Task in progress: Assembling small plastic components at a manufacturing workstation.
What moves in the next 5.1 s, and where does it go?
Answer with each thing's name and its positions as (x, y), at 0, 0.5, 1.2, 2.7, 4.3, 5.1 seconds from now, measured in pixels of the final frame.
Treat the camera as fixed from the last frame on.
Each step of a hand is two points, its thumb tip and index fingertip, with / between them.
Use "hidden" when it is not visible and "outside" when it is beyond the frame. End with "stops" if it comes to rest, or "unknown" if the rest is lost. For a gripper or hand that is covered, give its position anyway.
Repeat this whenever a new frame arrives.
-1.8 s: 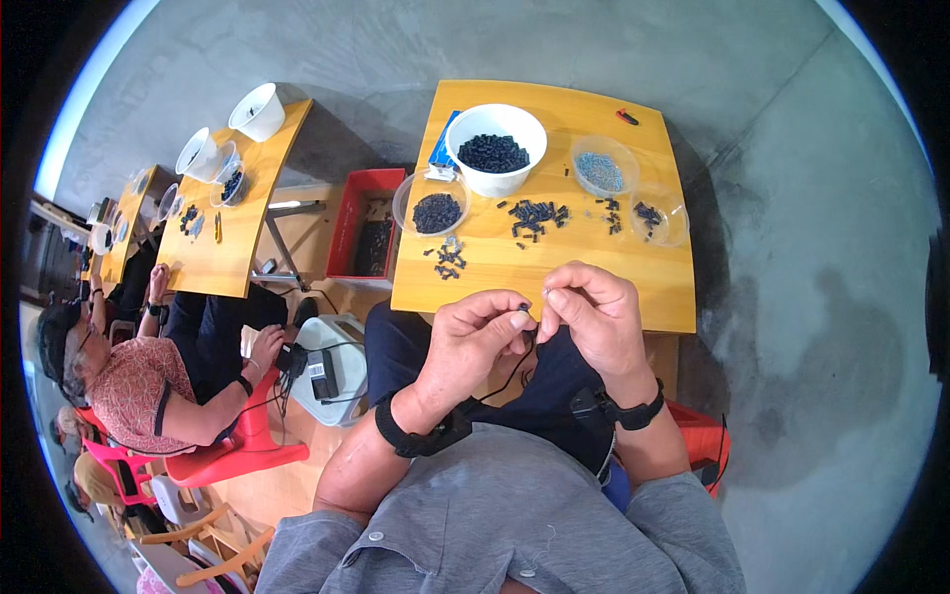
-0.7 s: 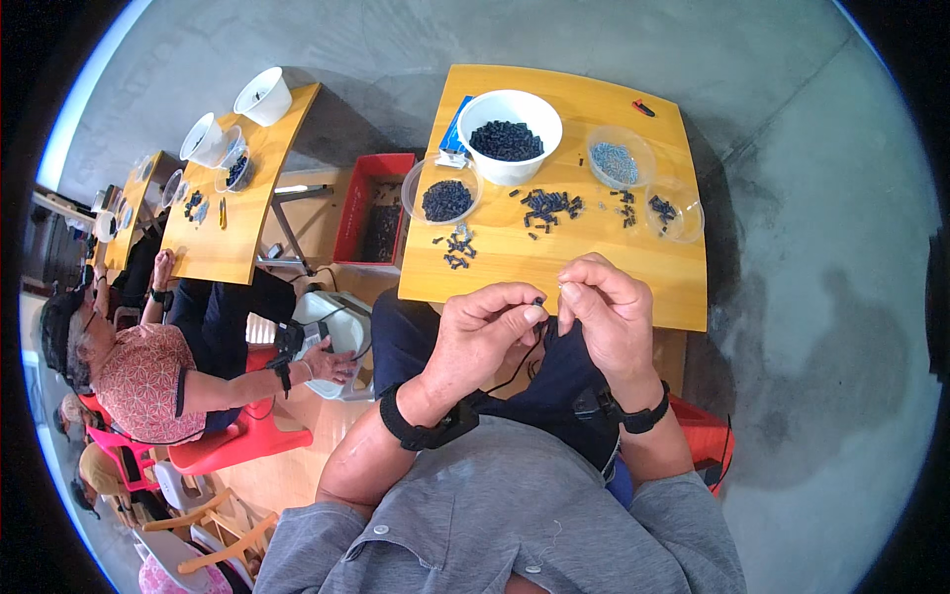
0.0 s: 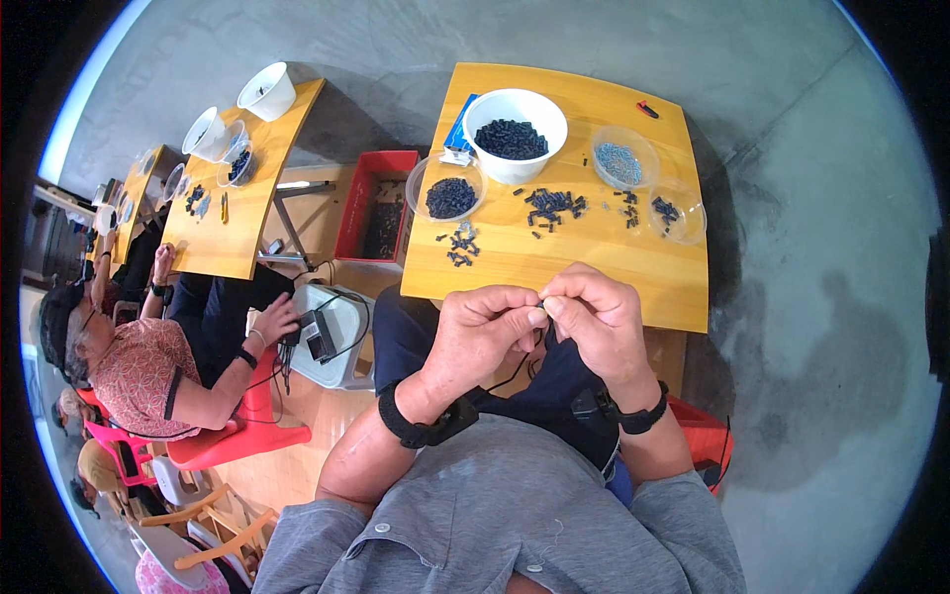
small black plastic housing: (540, 303) (543, 304) hidden hidden hidden (516, 266)
left hand: (537, 310)/(544, 306) (539, 310)/(546, 305) (473, 281)/(478, 279) (413, 221)/(413, 221) (411, 242)/(414, 235) (509, 276)/(514, 265)
right hand: (552, 301)/(546, 300) (557, 305)/(557, 297) (558, 282)/(556, 279) (487, 205)/(487, 195) (514, 199)/(516, 200) (549, 244)/(540, 247)

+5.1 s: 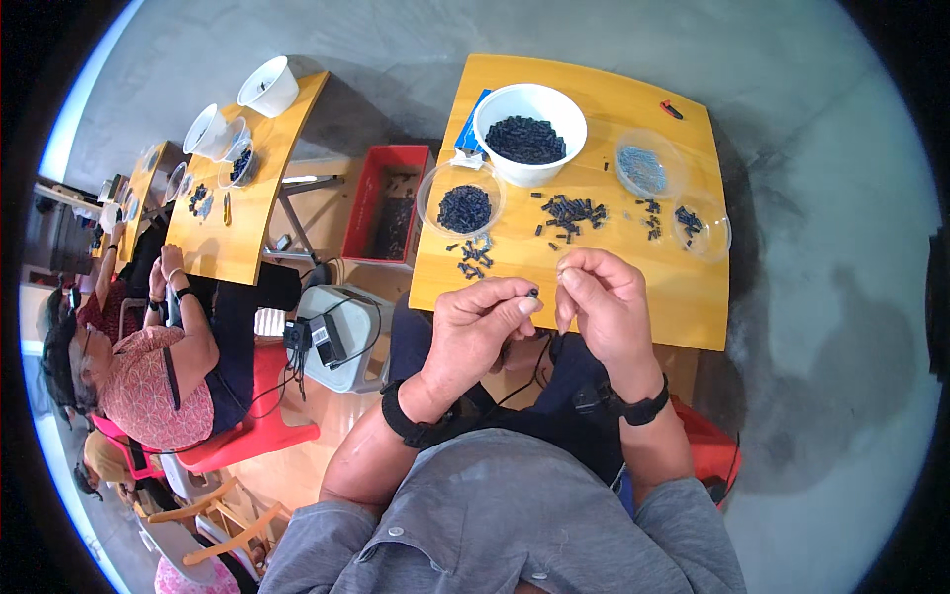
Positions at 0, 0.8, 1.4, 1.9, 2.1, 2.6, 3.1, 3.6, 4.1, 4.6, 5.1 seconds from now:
small black plastic housing: (533, 293) (539, 334) (549, 337) (550, 339) (551, 339) (532, 317) (524, 322) (521, 316) (530, 319) (541, 327) (541, 328)
small black plastic pin: (554, 247) (554, 247) (554, 247) (554, 247) (554, 247) (554, 247) hidden hidden hidden (554, 312) (551, 320)
left hand: (526, 303)/(531, 290) (537, 341)/(543, 335) (545, 344)/(552, 342) (536, 355)/(544, 359) (543, 347)/(550, 352) (527, 325)/(533, 320) (520, 331)/(525, 325) (517, 325)/(522, 318) (524, 330)/(530, 318) (538, 337)/(545, 327) (537, 337)/(545, 330)
right hand: (570, 271)/(560, 273) (550, 342)/(547, 332) (560, 345)/(562, 343) (548, 351)/(550, 355) (562, 275)/(562, 279) (555, 253)/(561, 252) (548, 250)/(550, 242) (552, 255)/(553, 251) (565, 266)/(560, 260) (564, 317)/(555, 308) (564, 324)/(555, 317)

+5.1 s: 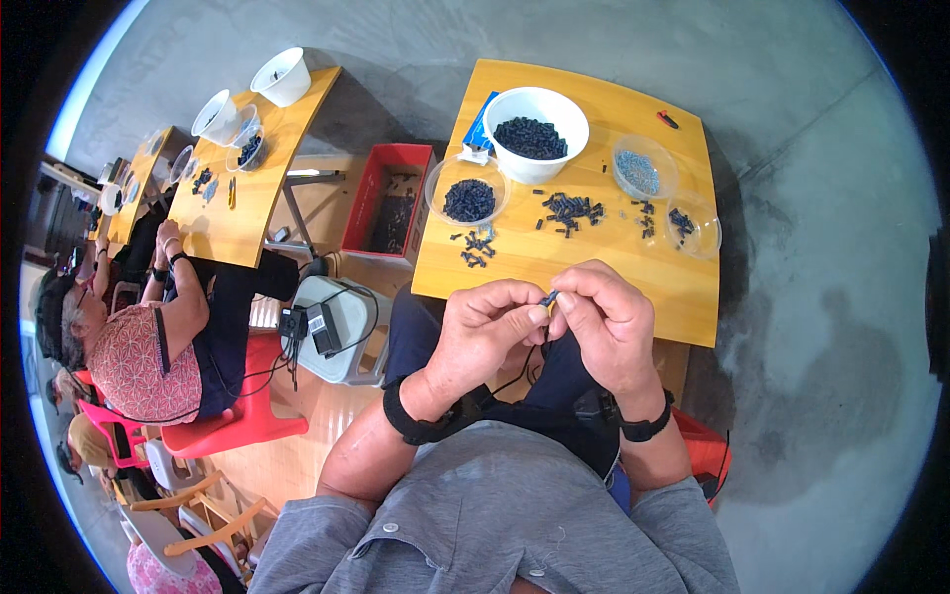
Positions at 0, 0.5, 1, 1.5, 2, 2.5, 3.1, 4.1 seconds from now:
small black plastic housing: (545, 301) (554, 325) (554, 324) (553, 322) (559, 324) (555, 312) (554, 320) hidden
small black plastic pin: (554, 294) (558, 319) (560, 318) (559, 314) (558, 309) (558, 305) (556, 316) hidden
left hand: (541, 309)/(549, 303) (546, 328)/(560, 328) (547, 329)/(561, 326) (546, 325)/(557, 325) (555, 328)/(566, 319) (552, 319)/(556, 320) (550, 328)/(559, 319) (540, 342)/(556, 337)
right hand: (567, 295)/(559, 288) (571, 311)/(563, 306) (572, 315)/(566, 306) (565, 318)/(557, 310) (572, 317)/(563, 309) (582, 300)/(574, 292) (576, 283)/(550, 345) (539, 314)/(546, 356)

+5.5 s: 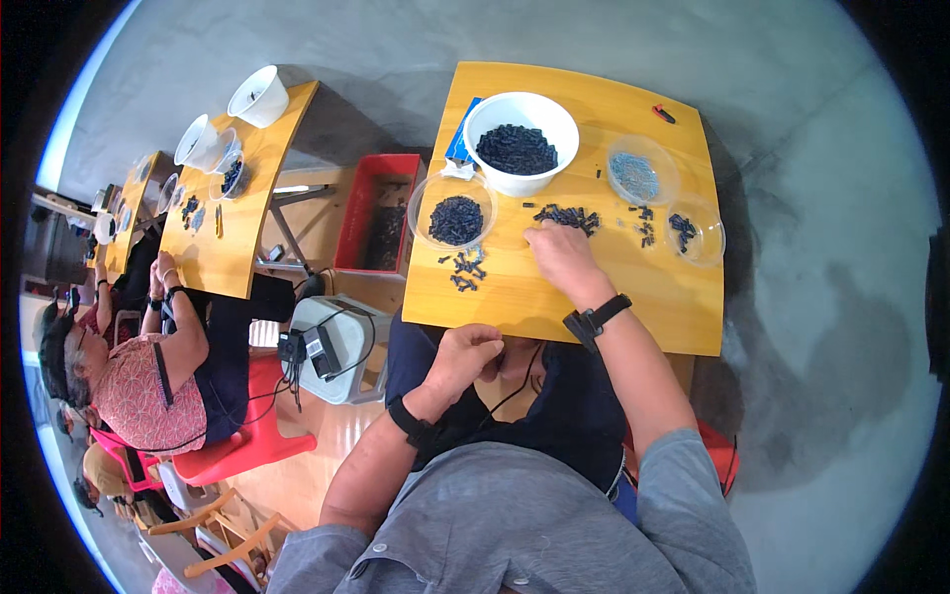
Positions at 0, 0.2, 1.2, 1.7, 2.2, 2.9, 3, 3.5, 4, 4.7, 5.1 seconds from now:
small black plastic housing: hidden hidden hidden hidden hidden (534, 332) (534, 338) (532, 353) (532, 359) (536, 355) (539, 354)
left hand: (500, 344)/(504, 342) (501, 344)/(505, 340) (524, 338)/(527, 339) (521, 355)/(525, 358) (523, 356)/(528, 357) (527, 339)/(534, 331) (528, 344)/(535, 336) (529, 357)/(537, 349) (534, 362)/(539, 358) (534, 358)/(543, 354) (540, 355)/(549, 351)
right hand: (542, 244)/(536, 241) (539, 244)/(537, 244) (534, 330)/(525, 332) (611, 244)/(605, 238) (602, 237)/(598, 232) (590, 275)/(582, 276) (570, 309)/(564, 308) (553, 350)/(545, 351) (549, 360)/(539, 357) (553, 357)/(549, 357) (555, 359)/(549, 354)

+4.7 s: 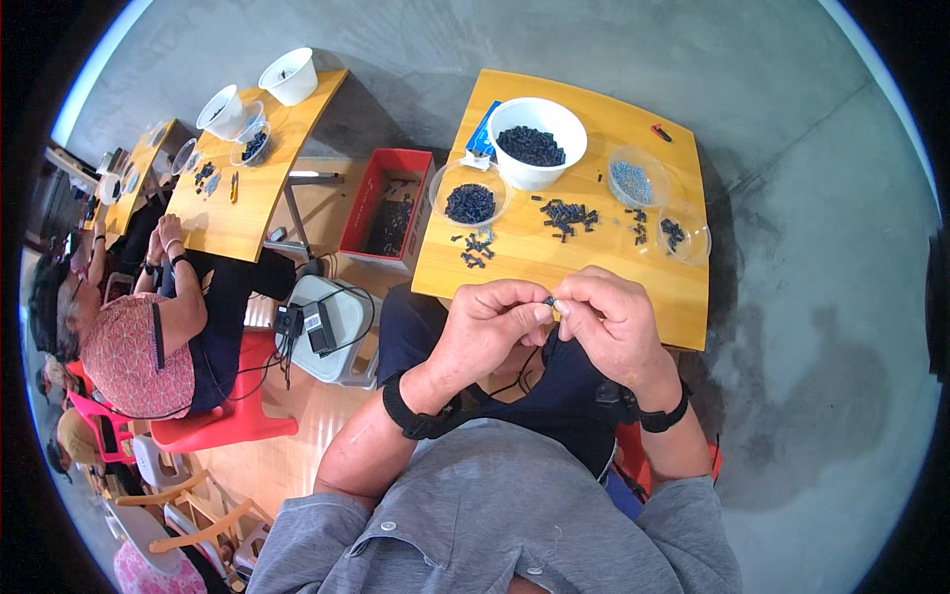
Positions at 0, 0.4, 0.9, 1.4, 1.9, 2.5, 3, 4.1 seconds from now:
small black plastic housing: (549, 301) (551, 301) (556, 300) (544, 308) (534, 316) (532, 297) (542, 302) (548, 310)
small black plastic pin: hidden hidden hidden hidden hidden hidden (565, 282) (554, 303)
left hand: (546, 307)/(553, 306) (551, 305)/(558, 304) (552, 305)/(561, 304) (543, 323)/(548, 325) (528, 318)/(532, 318) (526, 301)/(532, 298) (537, 307)/(542, 303) (545, 312)/(552, 317)
right hand: (565, 303)/(561, 301) (565, 307)/(561, 300) (572, 306)/(572, 299) (559, 323)/(552, 317) (562, 246)/(571, 247) (577, 244)/(578, 247) (577, 280)/(568, 277) (565, 302)/(559, 299)

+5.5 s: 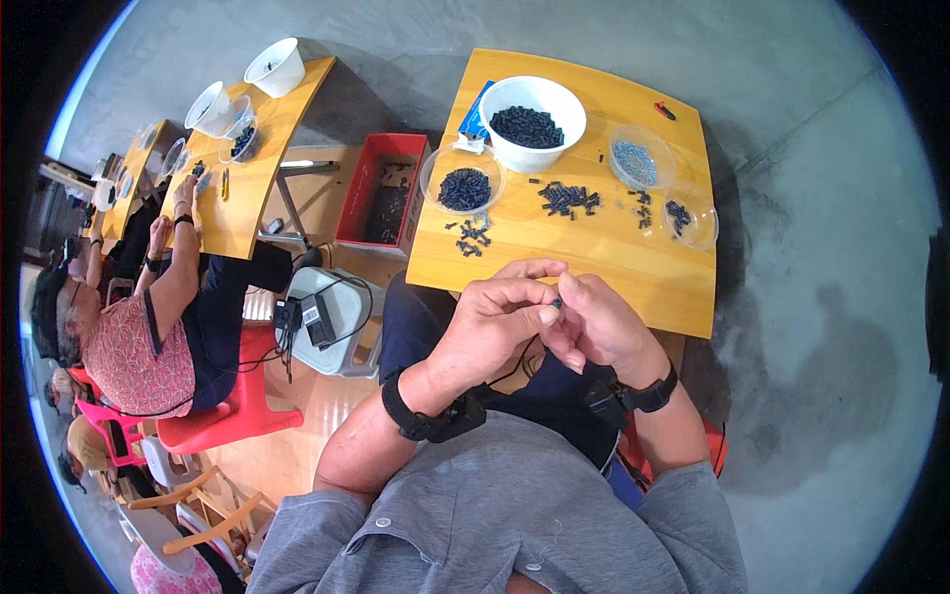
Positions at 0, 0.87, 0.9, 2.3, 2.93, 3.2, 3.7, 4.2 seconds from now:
left hand: (554, 311)/(565, 307) (544, 340)/(556, 339) (542, 337)/(554, 337) (504, 321)/(507, 316) stops
right hand: (576, 262)/(549, 329) (529, 327)/(544, 349) (527, 324)/(543, 348) (570, 218)/(573, 211) (567, 220)/(568, 215) (575, 214)/(576, 209) (577, 225)/(578, 215) (560, 212)/(557, 202)

